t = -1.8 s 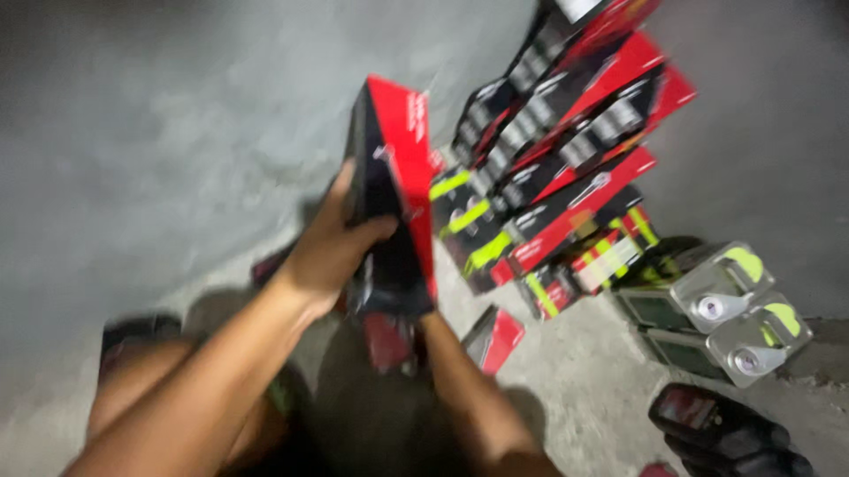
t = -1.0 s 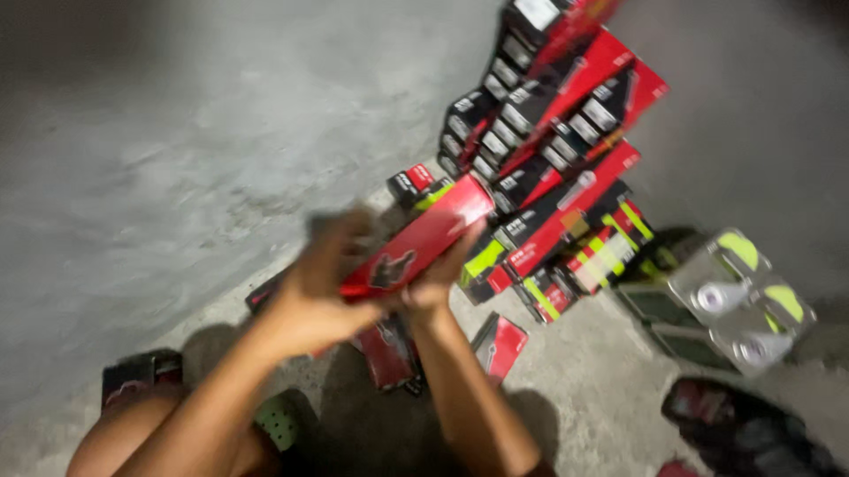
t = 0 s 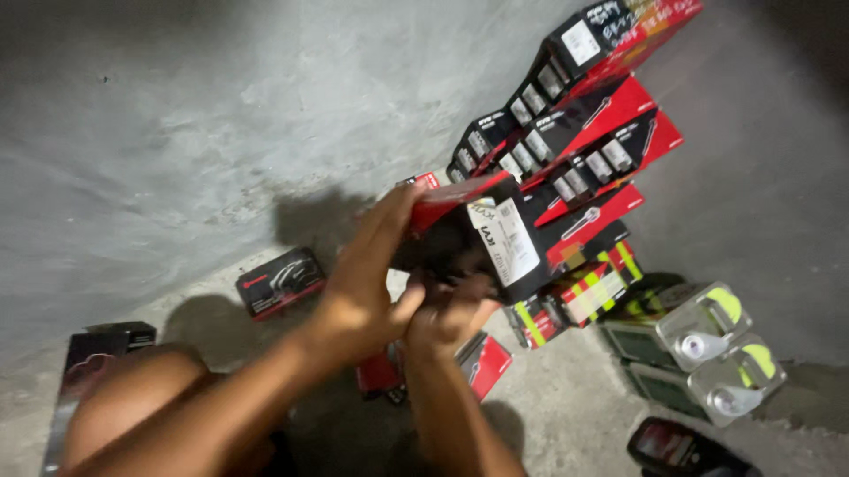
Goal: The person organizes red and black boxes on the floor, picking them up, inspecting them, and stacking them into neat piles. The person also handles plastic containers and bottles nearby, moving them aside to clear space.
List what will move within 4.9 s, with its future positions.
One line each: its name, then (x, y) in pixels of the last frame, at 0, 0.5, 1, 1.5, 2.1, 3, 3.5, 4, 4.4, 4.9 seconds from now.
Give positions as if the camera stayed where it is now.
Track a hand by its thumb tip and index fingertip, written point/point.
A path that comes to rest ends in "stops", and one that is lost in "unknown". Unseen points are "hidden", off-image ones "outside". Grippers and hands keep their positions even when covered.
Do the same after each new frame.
red and black KYB box with white end label: (464, 238) (438, 261) (409, 266) (357, 288) (334, 284) (355, 275) (611, 159) (605, 102) (600, 108) (600, 108)
left hand: (424, 280)/(414, 177) (421, 325)/(452, 208) (392, 323)/(440, 228) (346, 343)/(382, 231) (315, 338)/(350, 229) (359, 322)/(425, 265) (379, 327)/(411, 258) (363, 325)/(390, 267) (373, 315)/(399, 263) (405, 328)/(429, 272)
right hand: (500, 293)/(468, 232) (531, 301)/(487, 225) (503, 287)/(459, 236) (460, 287)/(402, 243) (427, 279)/(383, 239) (398, 254)/(372, 238) (647, 166)/(664, 153) (570, 125)/(635, 120) (551, 143)/(637, 122) (546, 161)/(636, 124)

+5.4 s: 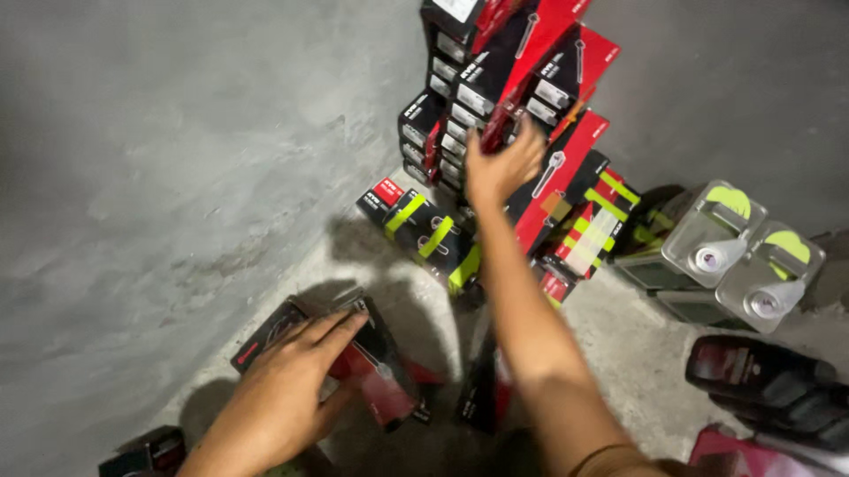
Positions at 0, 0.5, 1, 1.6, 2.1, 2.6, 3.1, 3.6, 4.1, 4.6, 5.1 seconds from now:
worn red and black KYB rack end box: (375, 364) (375, 364) (375, 364) (375, 364) (371, 362) (353, 293) (320, 330) (299, 345) (288, 341) (323, 349) (215, 318)
left hand: (353, 387)/(362, 309) (333, 398)/(337, 325) (334, 393)/(341, 313) (334, 441)/(331, 356) (312, 412)/(303, 346) (353, 394)/(319, 301) (335, 351)/(317, 316) (291, 343)/(281, 322) (271, 344)/(267, 304) (277, 374)/(274, 322) (200, 368)/(195, 307)
right hand: (464, 132)/(517, 109) (436, 163)/(440, 158) (386, 240)/(389, 225) (400, 272)/(407, 235) (376, 332)/(371, 325) (374, 248)/(352, 259) (346, 267)/(306, 290) (322, 294)/(293, 293) (340, 282)/(323, 284) (359, 260)/(356, 251) (502, 334)/(505, 316)

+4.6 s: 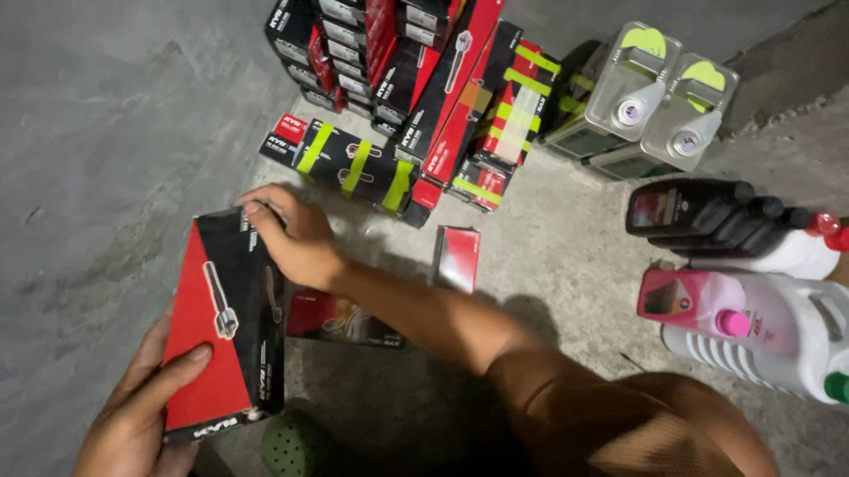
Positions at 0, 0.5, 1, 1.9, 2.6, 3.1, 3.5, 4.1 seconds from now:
worn red and black KYB rack end box: (223, 322) (90, 326) (109, 350) (136, 342) (166, 340) (149, 350) (164, 356) (207, 346)
small red and black KYB box with pink sticker: (456, 262) (456, 262) (451, 285) (493, 273) (498, 295) stops
bundle of KYB boxes with three yellow tape bands: (350, 166) (350, 166) (350, 166) (350, 166) (337, 156) (339, 236) (505, 261) (611, 261)
left hand: (198, 361)/(179, 308) (111, 383)/(71, 322) (124, 396)/(88, 336) (138, 402)/(86, 336) (159, 388)/(108, 329) (144, 410)/(82, 347) (165, 411)/(136, 353) (189, 392)/(168, 333)
right hand: (251, 210)/(246, 202) (444, 242)/(444, 223) (463, 278)/(438, 273) (510, 271)/(487, 261) (339, 189)/(319, 125) (351, 267)/(317, 197) (520, 310)/(523, 216) (606, 270)/(685, 237)

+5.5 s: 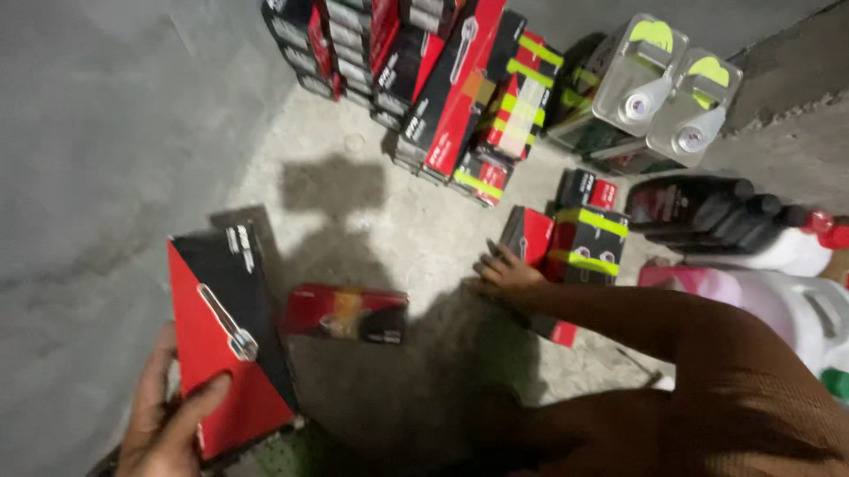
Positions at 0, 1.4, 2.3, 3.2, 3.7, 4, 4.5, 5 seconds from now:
worn red and black KYB rack end box: (232, 338) (256, 338) (282, 346) (276, 355) (282, 355) (293, 366) (283, 398) (264, 413)
small red and black KYB box with pink sticker: (523, 242) (479, 242) (440, 221) (452, 194) (446, 207) (436, 233) (398, 234) (353, 244)
left hand: (217, 391)/(179, 333) (239, 400)/(239, 368) (265, 378)/(251, 335) (259, 397)/(254, 366) (262, 391)/(249, 351) (269, 391)/(251, 363) (259, 420)/(241, 396) (241, 437)/(220, 413)
right hand: (515, 308)/(469, 283) (484, 278)/(434, 211) (438, 248)/(436, 198) (456, 226)/(446, 169) (457, 236)/(444, 184) (449, 258)/(431, 218) (420, 256)/(404, 220) (381, 262)/(368, 228)

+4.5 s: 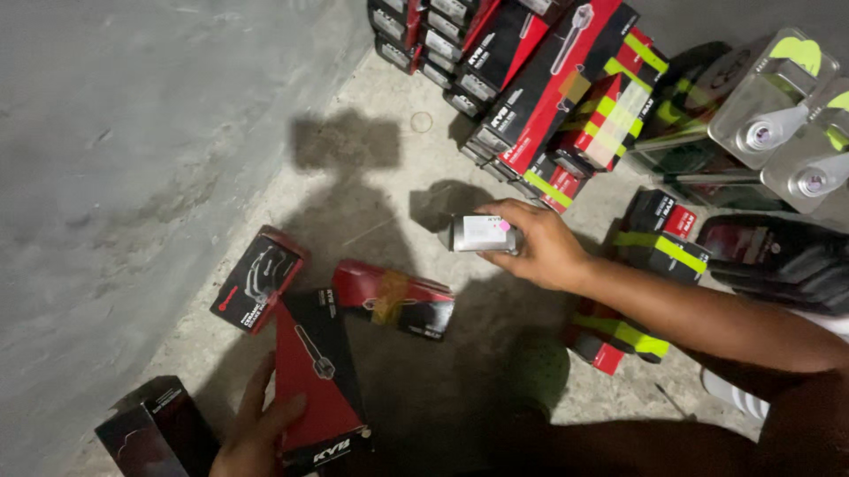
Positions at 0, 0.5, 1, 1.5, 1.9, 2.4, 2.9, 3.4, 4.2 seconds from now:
worn red and black KYB rack end box: (318, 374) (298, 385) (291, 384) (294, 380) (296, 378) (299, 374) (301, 375) (294, 376) (354, 317)
small red and black KYB box with pink sticker: (483, 233) (442, 233) (426, 230) (425, 229) (427, 230) (429, 230) (427, 230) (425, 231) (422, 245)
left hand: (295, 394)/(276, 363) (275, 407)/(253, 375) (267, 405)/(247, 376) (271, 399)/(251, 374) (272, 396)/(250, 377) (276, 391)/(255, 369) (278, 399)/(256, 371) (270, 395)/(251, 372) (306, 310)/(332, 320)
right hand: (489, 256)/(480, 215) (444, 255)/(437, 215) (429, 251)/(424, 213) (428, 250)/(423, 211) (430, 250)/(426, 212) (433, 250)/(430, 212) (432, 250)/(429, 210) (430, 249)/(426, 210) (428, 272)/(415, 217)

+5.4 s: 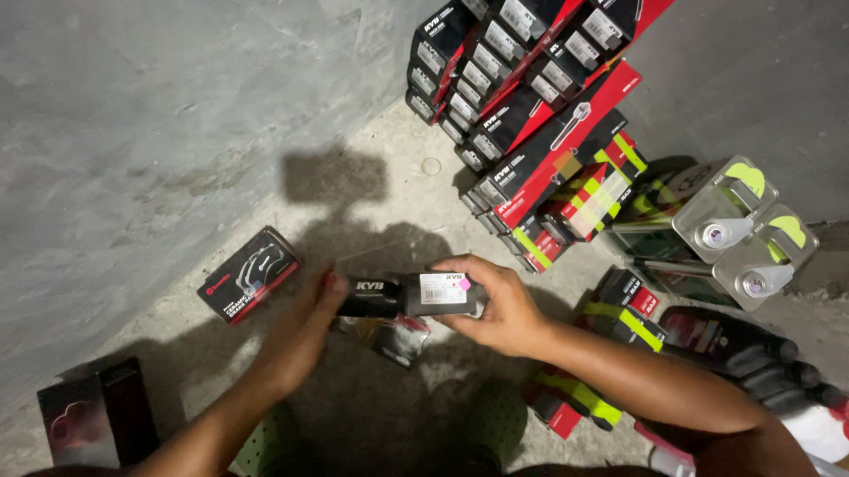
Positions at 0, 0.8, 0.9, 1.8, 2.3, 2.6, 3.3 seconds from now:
worn red and black KYB rack end box: (365, 294) (356, 304) (355, 305) (365, 301) (369, 313) (393, 265) (420, 241)
small red and black KYB box with pink sticker: (443, 291) (435, 298) (436, 299) (444, 294) (454, 277) (467, 256) (472, 266)
left hand: (338, 286)/(327, 267) (346, 301)/(332, 282) (348, 299)/(334, 280) (357, 295)/(341, 278) (370, 308)/(367, 287) (379, 258)/(381, 253) (424, 252)/(408, 216)
right hand: (445, 316)/(437, 271) (440, 322)/(431, 276) (440, 322)/(431, 276) (445, 318)/(438, 274) (450, 301)/(452, 260) (461, 277)/(472, 240) (470, 288)/(473, 248)

